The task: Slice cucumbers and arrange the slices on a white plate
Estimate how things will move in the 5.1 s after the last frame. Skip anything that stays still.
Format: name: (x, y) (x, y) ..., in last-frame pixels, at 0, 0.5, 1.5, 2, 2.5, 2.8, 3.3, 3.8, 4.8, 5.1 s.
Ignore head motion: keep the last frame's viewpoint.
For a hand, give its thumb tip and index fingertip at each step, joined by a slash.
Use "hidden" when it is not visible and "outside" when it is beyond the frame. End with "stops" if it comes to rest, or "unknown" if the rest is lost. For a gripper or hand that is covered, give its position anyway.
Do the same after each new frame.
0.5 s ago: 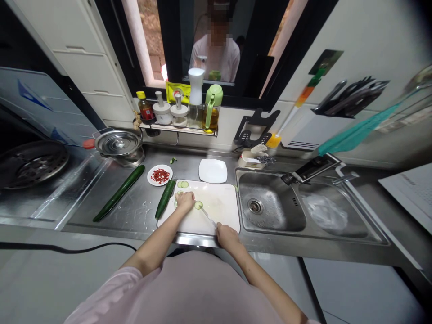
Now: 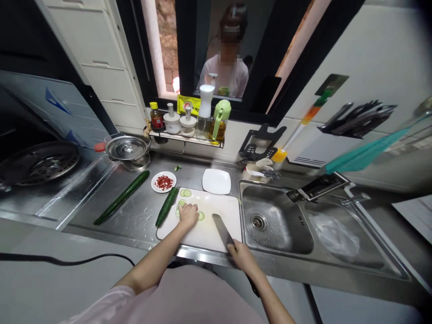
kitchen knife: (223, 232) (225, 221) (220, 219) (220, 219) (220, 219) (219, 220) (219, 220) (220, 220) (212, 228) (212, 228)
round cucumber slice: (200, 216) (201, 216) (181, 215) (181, 215) hidden hidden hidden hidden hidden hidden
round cucumber slice: (187, 193) (187, 193) (187, 193) (187, 193) (187, 193) (187, 193) (190, 193) (196, 200) (200, 215) (200, 215)
left hand: (197, 213)/(196, 211) (196, 212)/(199, 212) (178, 213)/(179, 214) (176, 211)/(178, 212) (184, 204)/(184, 202) (187, 194)/(186, 191) (185, 191)/(187, 190) (193, 197)/(193, 196) (196, 209)/(197, 209) (197, 209)/(197, 209)
right hand: (229, 244)/(228, 246) (229, 231)/(227, 233) (225, 230)/(225, 231) (225, 230)/(225, 231) (225, 230)/(225, 231) (225, 231)/(225, 233) (225, 231)/(225, 233) (225, 231)/(225, 232) (220, 239)/(219, 242) (220, 240)/(220, 242)

